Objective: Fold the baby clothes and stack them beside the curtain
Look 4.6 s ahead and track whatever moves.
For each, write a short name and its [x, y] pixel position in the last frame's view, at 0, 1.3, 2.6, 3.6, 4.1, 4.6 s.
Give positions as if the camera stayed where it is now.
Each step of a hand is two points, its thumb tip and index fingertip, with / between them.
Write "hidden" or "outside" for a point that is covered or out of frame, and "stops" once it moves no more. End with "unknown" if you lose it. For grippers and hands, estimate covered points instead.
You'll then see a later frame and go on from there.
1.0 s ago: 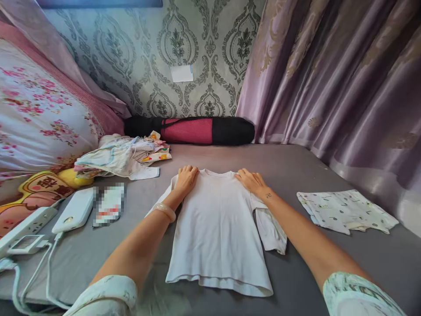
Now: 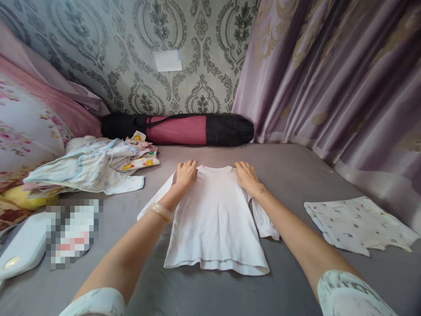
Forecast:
white long-sleeved baby shirt: [216, 215] [213, 209] [211, 209] [211, 209] [210, 208] [216, 210]
left hand: [197, 170]/[198, 165] [242, 181]/[247, 179] [251, 189]/[248, 178] [245, 190]/[245, 176] unknown
right hand: [235, 171]/[233, 167] [264, 216]/[270, 212] [297, 197]/[299, 196] [242, 181]/[243, 174] [270, 193]/[276, 186] [272, 190]/[281, 183]

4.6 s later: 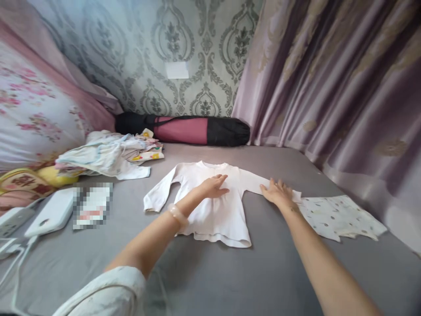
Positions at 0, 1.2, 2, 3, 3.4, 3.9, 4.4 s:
left hand: [228, 190]/[227, 176] [149, 190]/[149, 193] [134, 172]/[132, 173] [170, 175]/[169, 169] [154, 176]/[154, 170] [153, 181]/[151, 174] [167, 222]/[164, 220]
right hand: [262, 184]/[271, 179] [186, 171]/[192, 165] [184, 172]/[189, 165] [187, 172]/[189, 165] [187, 172]/[189, 166] [205, 168]/[204, 162] [247, 220]/[245, 216]

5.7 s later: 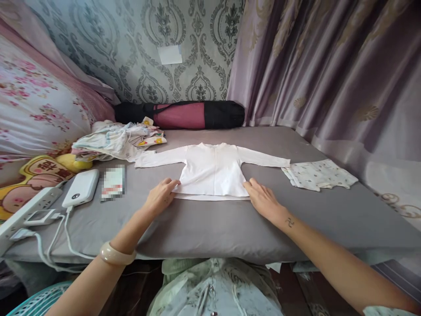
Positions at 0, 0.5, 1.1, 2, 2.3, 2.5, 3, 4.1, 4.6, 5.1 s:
left hand: [172, 190]/[180, 183] [174, 192]/[180, 193] [175, 188]/[171, 194] [184, 162]/[183, 161] [186, 163]/[183, 162] [194, 165]/[193, 161] [256, 199]/[252, 201] [212, 172]/[202, 164] [208, 157]/[203, 158] [207, 151]/[203, 145]
right hand: [255, 189]/[246, 190] [255, 194]/[245, 200] [252, 198]/[249, 203] [209, 194]/[201, 186] [217, 220]/[203, 216] [239, 174]/[233, 176] [246, 163]/[241, 165] [215, 170]/[216, 162] [218, 155]/[219, 155] [217, 151]/[223, 145]

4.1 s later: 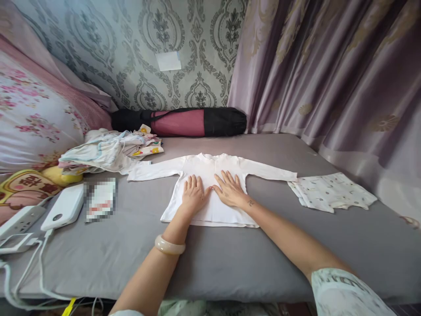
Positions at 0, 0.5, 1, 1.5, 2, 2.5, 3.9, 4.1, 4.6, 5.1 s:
left hand: [210, 187]/[200, 177] [207, 170]/[202, 170] [206, 162]/[202, 155] [216, 165]/[213, 156] [223, 169]/[220, 163] [241, 168]/[243, 162] [222, 158]/[219, 154] [209, 154]/[209, 156] unknown
right hand: [214, 186]/[215, 175] [217, 169]/[219, 167] [217, 162]/[223, 156] [229, 158]/[237, 155] [256, 159]/[253, 158] [284, 170]/[284, 169] [239, 142]/[238, 143] [228, 143]/[228, 144] [208, 158]/[205, 162] [227, 161]/[235, 156]

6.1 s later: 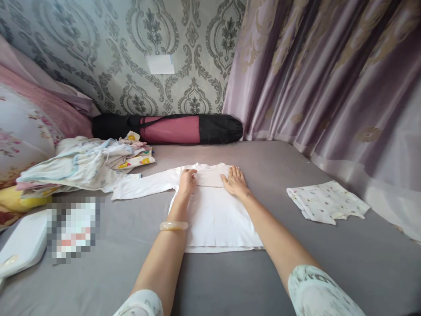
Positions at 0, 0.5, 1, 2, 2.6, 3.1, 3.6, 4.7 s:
left hand: [191, 177]/[197, 173] [191, 177]/[196, 172] [190, 175]/[191, 169] [136, 176]/[134, 177] [118, 191]/[104, 196] [124, 190]/[110, 191] [127, 164]/[123, 162] [177, 147]/[175, 149]
right hand: [222, 176]/[231, 168] [211, 177]/[215, 170] [199, 179]/[202, 171] [177, 185]/[183, 175] [188, 173]/[194, 166] [176, 180]/[178, 172] [179, 192]/[180, 177] [182, 172]/[178, 167]

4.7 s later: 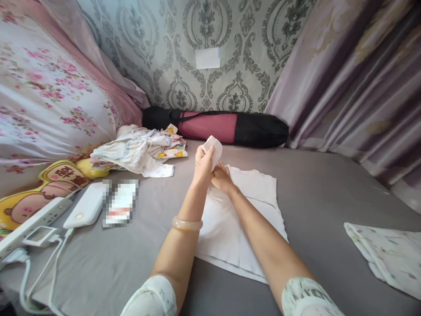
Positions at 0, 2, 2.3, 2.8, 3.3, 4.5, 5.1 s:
left hand: [212, 147]/[211, 148] [217, 174]/[221, 163] [231, 179]/[232, 170] [231, 179]/[227, 170] [231, 180]/[223, 171] [227, 173]/[221, 164] [231, 181]/[225, 170]
right hand: [212, 172]/[209, 165] [262, 180]/[264, 171] [235, 185]/[233, 173] [235, 186]/[235, 175] [238, 185]/[240, 176] [255, 178]/[260, 172] [247, 186]/[249, 175]

